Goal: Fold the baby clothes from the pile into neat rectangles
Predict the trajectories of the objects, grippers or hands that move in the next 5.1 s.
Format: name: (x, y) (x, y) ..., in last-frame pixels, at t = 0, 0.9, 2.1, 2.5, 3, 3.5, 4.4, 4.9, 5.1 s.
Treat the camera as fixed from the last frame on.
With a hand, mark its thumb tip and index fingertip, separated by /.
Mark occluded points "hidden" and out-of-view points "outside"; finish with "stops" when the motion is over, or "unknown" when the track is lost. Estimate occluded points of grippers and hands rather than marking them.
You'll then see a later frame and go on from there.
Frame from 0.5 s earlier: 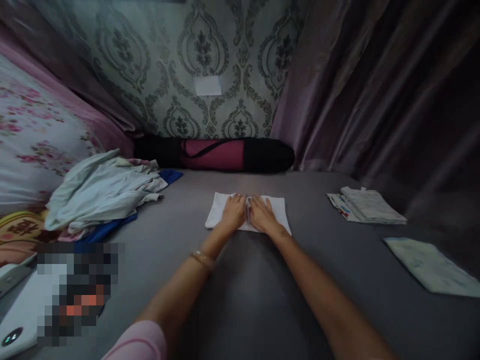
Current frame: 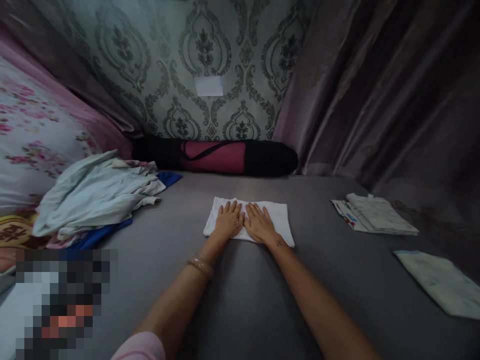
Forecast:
left hand: (243, 215)/(241, 205) (224, 215)/(218, 206) (238, 230)/(238, 219) (233, 224)/(233, 215) (230, 220)/(232, 214) (220, 214)/(222, 207) (198, 205)/(205, 205) (215, 209)/(217, 204) (228, 223)/(227, 213)
right hand: (246, 218)/(246, 206) (273, 219)/(279, 209) (265, 213)/(272, 204) (252, 216)/(258, 206) (236, 215)/(242, 205) (226, 213)/(232, 203) (206, 221)/(209, 206) (237, 208)/(244, 198) (248, 216)/(254, 205)

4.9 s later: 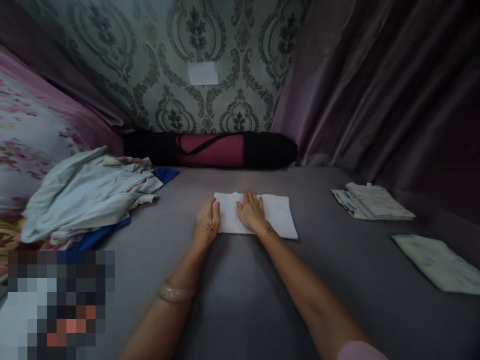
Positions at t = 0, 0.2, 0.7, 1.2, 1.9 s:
left hand: (217, 205)/(218, 199) (231, 218)/(229, 207) (229, 220)/(226, 207) (218, 213)/(209, 214) (221, 214)/(214, 209)
right hand: (239, 202)/(245, 193) (250, 210)/(255, 199) (276, 214)/(282, 203) (290, 218)/(291, 218) (283, 213)/(285, 217)

